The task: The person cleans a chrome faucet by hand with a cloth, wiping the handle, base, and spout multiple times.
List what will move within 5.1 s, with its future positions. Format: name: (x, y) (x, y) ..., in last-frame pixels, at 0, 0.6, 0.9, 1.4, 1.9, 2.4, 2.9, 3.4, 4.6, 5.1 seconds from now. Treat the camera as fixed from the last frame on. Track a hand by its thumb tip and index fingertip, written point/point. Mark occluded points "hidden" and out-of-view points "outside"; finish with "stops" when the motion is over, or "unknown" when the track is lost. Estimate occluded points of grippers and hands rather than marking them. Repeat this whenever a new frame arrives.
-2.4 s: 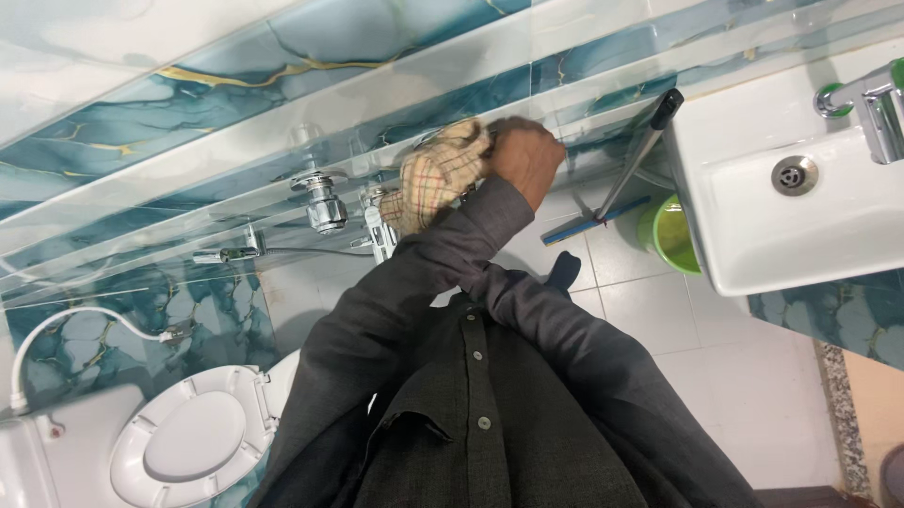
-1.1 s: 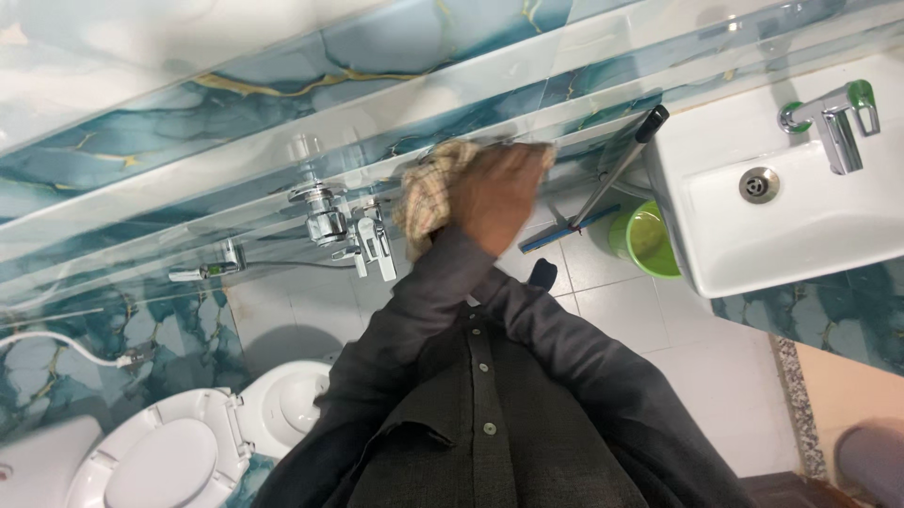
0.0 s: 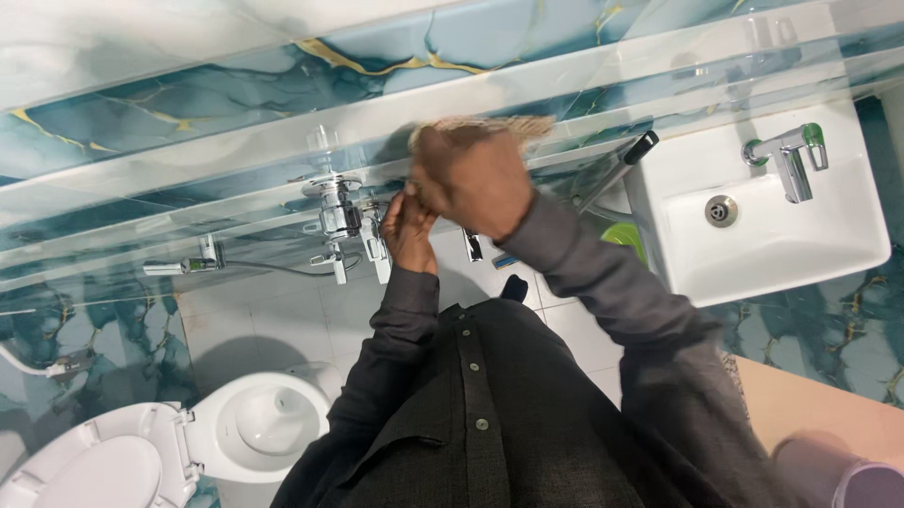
beige checked cloth: (480, 131) (506, 170) (444, 215) (517, 174) (426, 211) (449, 166) (445, 181) (512, 154) (478, 189) (487, 187)
left hand: (413, 196)/(419, 192) (458, 199)/(465, 194) (406, 215)/(410, 211) (455, 189)/(460, 183) (381, 235)/(388, 225) (411, 155)/(415, 133) (539, 179)/(543, 159) (418, 170)/(420, 156) (451, 221)/(449, 213) (439, 220)/(436, 210)
right hand: (424, 169)/(438, 158) (504, 96)/(519, 114) (467, 161)/(478, 160) (528, 96)/(542, 114) (495, 145)/(509, 147) (528, 151)/(538, 160) (514, 183)/(527, 194) (590, 113)/(591, 123) (402, 217)/(403, 218) (421, 221)/(424, 218)

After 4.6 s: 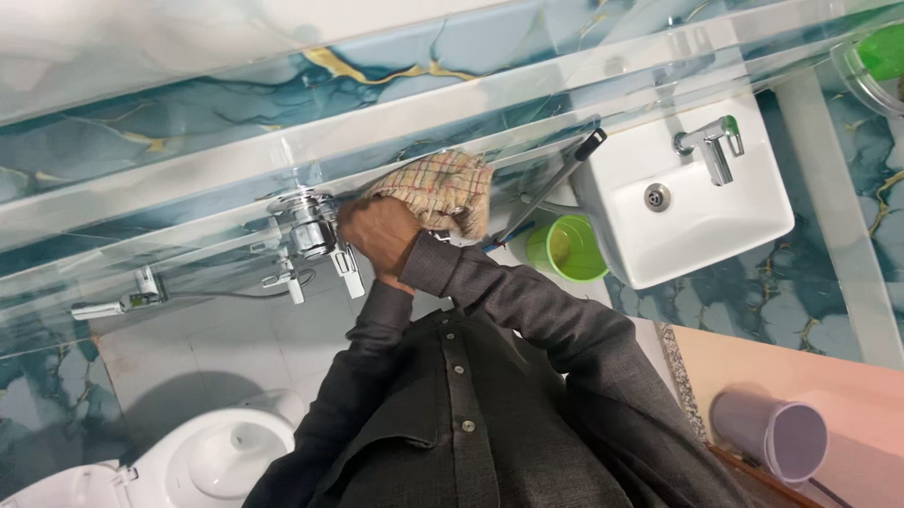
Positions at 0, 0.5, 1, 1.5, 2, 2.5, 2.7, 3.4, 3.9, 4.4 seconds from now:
beige checked cloth: (441, 190) (449, 188) (403, 215) (478, 171) (451, 185) (488, 171) (522, 163) (400, 182) (407, 180) (419, 189)
left hand: (415, 225)/(412, 217) (402, 225)/(398, 215) (351, 228)/(355, 227) (397, 191)/(400, 179) (441, 140)/(445, 121) (416, 214)/(423, 205) (451, 229)/(455, 224) (340, 204)/(352, 208) (364, 212)/(373, 219) (395, 217)/(397, 217)
right hand: (368, 222)/(370, 222) (387, 225)/(390, 222) (449, 160)/(457, 156) (547, 106)/(554, 114) (482, 167)/(482, 151) (547, 96)/(560, 75) (617, 124)/(619, 128) (413, 205)/(414, 168) (428, 190)/(428, 151) (442, 195)/(440, 158)

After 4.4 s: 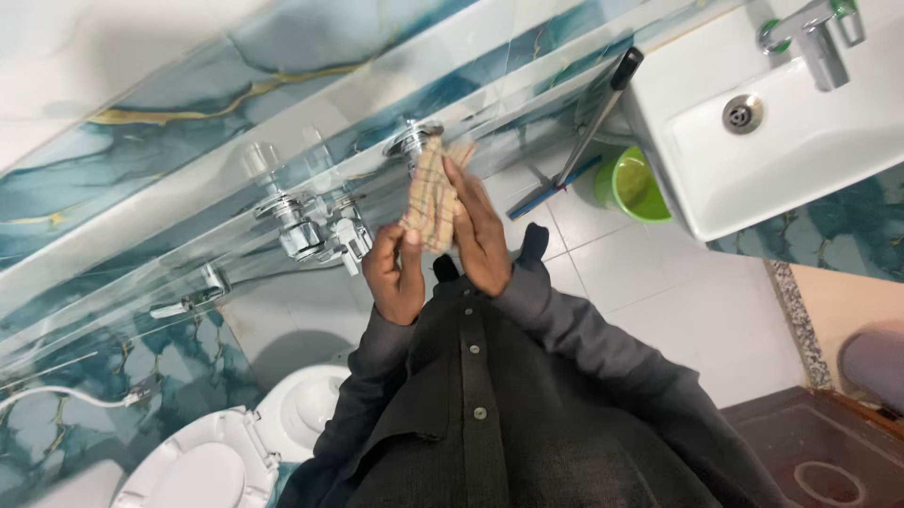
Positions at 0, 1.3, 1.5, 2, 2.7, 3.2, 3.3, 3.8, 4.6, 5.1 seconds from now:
left hand: (409, 229)/(414, 224) (350, 193)/(338, 181) stops
right hand: (457, 199)/(450, 156) (449, 162)/(425, 164) (446, 172)/(426, 168) (465, 145)/(425, 143) (431, 202)/(457, 149) (436, 169)/(441, 160) (439, 179)/(447, 165) (440, 170)/(442, 158) (468, 153)/(432, 150) (477, 158)/(432, 154)

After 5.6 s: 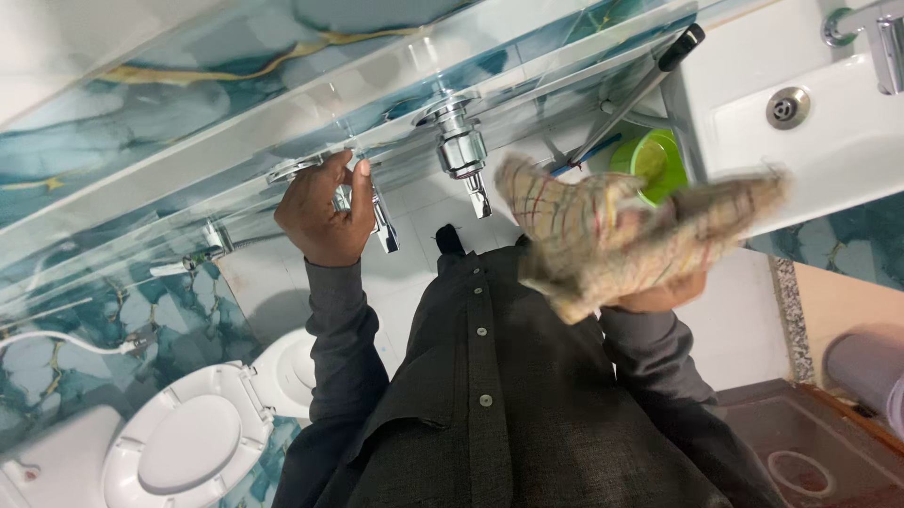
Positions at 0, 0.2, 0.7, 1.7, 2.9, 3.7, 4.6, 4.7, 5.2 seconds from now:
beige checked cloth: (614, 237) (532, 276) (457, 136) (466, 162) (442, 181) (445, 172) (449, 198) (438, 177) (439, 176)
right hand: (677, 221)/(673, 170) (513, 238)/(511, 169) (434, 182)/(414, 161) (448, 192)/(425, 173) (463, 175)/(480, 136) (478, 140)/(450, 144) (457, 168)/(456, 155) (454, 154)/(449, 145) (454, 163)/(448, 148)

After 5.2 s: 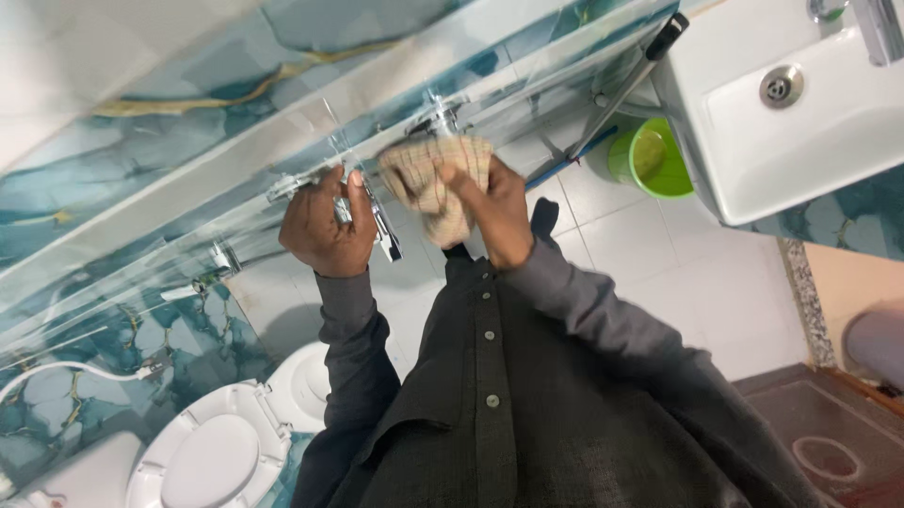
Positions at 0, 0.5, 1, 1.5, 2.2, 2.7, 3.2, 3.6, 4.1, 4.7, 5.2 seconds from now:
beige checked cloth: (435, 181) (461, 239) (480, 146) (455, 143) (504, 202) (457, 166) (446, 174) (456, 187) (460, 214) (462, 167) (450, 136)
left hand: (351, 173)/(339, 169) (348, 172)/(339, 167) (351, 171)/(342, 169) (346, 176)/(338, 173) (426, 173)/(421, 151) (438, 190)/(430, 157) (439, 191)/(425, 151) (442, 180)/(430, 142) (442, 169)/(424, 130) (427, 163)/(428, 134) (383, 183)/(416, 148)
right hand: (448, 167)/(442, 152) (486, 210)/(467, 192) (467, 209)/(472, 157) (462, 203)/(445, 148) (532, 170)/(504, 152) (450, 214)/(442, 165) (444, 195)/(442, 161) (461, 167)/(434, 168) (484, 166)/(452, 169) (468, 185)/(455, 151) (458, 199)/(419, 185)

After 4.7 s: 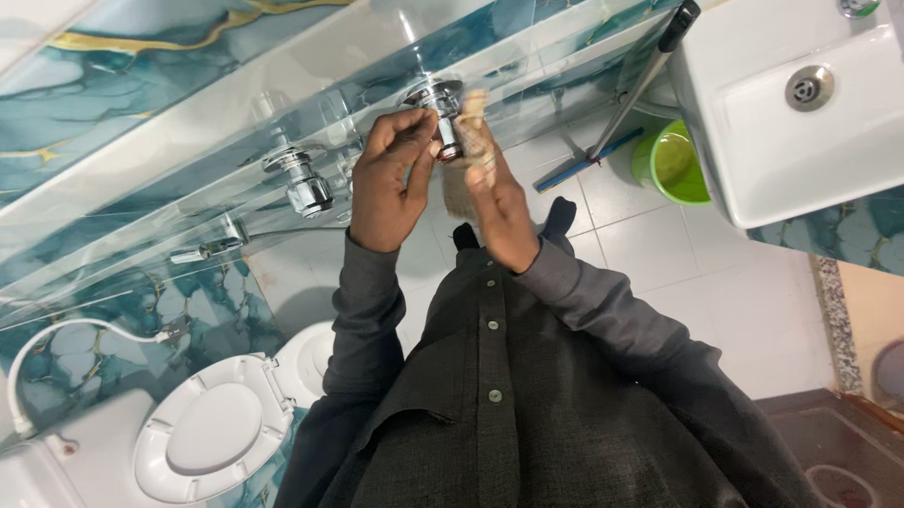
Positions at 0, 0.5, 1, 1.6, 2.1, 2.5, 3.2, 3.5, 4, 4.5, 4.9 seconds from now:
beige checked cloth: (469, 152) (460, 121) (454, 175) (447, 132) (447, 119) (446, 133) (426, 135) (458, 146) (436, 144) (447, 144) (469, 150)
left hand: (433, 145)/(435, 116) (388, 164)/(422, 130) (413, 156)/(426, 122) (399, 158)/(420, 123) (416, 157)/(416, 115) (435, 172)/(424, 120) (438, 174)/(423, 128) (431, 174)/(409, 118) (426, 176)/(403, 126) (437, 174)/(415, 122) (436, 171)/(416, 115)
right hand: (473, 171)/(464, 137) (464, 187)/(425, 169) (470, 173)/(465, 140) (437, 196)/(418, 151) (456, 181)/(450, 142) (450, 157)/(440, 126) (435, 171)/(412, 142) (447, 159)/(434, 133) (433, 169)/(410, 143) (440, 162)/(427, 129) (451, 153)/(446, 128)

